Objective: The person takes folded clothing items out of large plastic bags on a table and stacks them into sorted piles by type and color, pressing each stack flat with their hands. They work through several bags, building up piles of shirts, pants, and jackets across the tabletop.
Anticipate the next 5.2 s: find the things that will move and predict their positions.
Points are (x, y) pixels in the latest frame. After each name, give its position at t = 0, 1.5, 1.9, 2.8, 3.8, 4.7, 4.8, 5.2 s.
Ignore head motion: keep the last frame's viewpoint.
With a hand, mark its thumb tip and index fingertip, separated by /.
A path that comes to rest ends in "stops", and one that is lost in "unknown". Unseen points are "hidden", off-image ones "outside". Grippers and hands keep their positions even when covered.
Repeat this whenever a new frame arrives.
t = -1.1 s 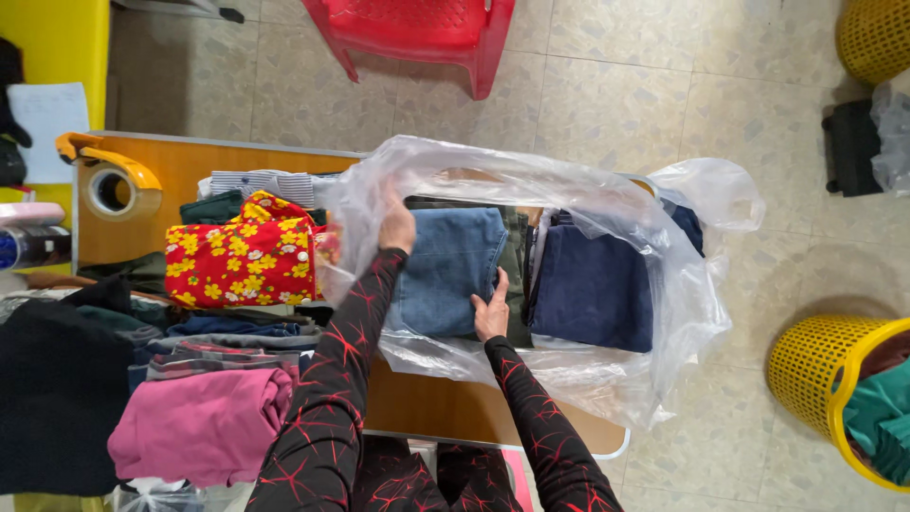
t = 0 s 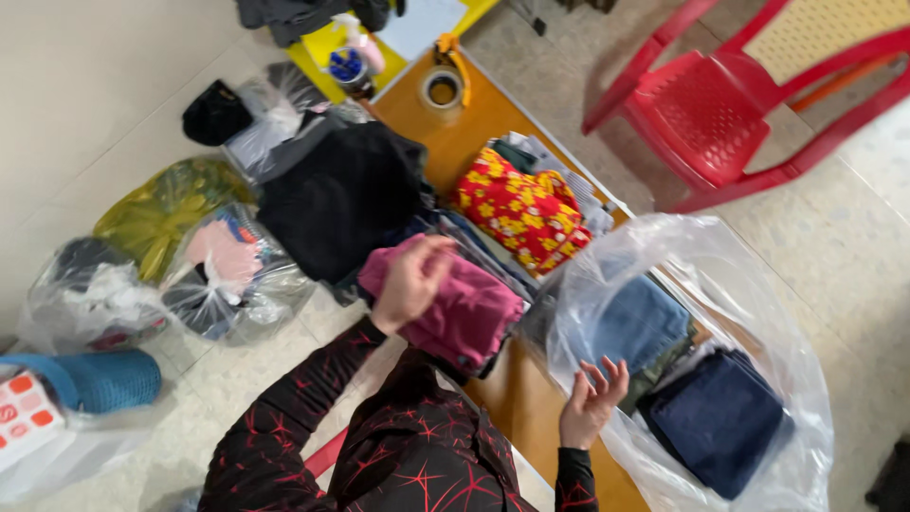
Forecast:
stack of folded black and gray clothes: (341, 196) (359, 205) (372, 209) (362, 205) (390, 219) (672, 351) (650, 336) (594, 321)
left hand: (446, 262)/(450, 245) (356, 271)/(362, 268) (385, 279)/(370, 276) (345, 251)/(356, 244) (276, 190)/(326, 179) (642, 333)/(644, 308) (623, 318)/(623, 292) (571, 303)/(566, 274)
right hand: (580, 374)/(621, 362) (408, 230)/(401, 226) (409, 229)/(400, 227) (407, 267)/(400, 275) (445, 269)/(458, 215) (683, 384)/(722, 380) (661, 365)/(698, 359) (618, 342)/(644, 335)

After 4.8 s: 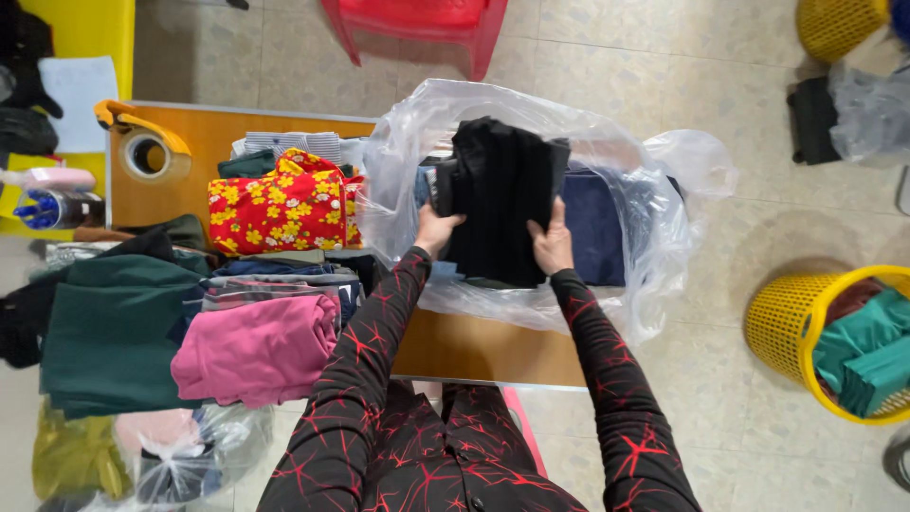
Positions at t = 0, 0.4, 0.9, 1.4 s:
stack of folded black and gray clothes: (500, 202) (458, 225) stops
left hand: (469, 207)/(456, 184) (426, 229)/(408, 206) (413, 246)/(415, 203) (446, 289)/(438, 216)
right hand: (529, 216)/(551, 186) (488, 225)/(506, 200) (480, 267)/(507, 224) (471, 296)/(473, 253)

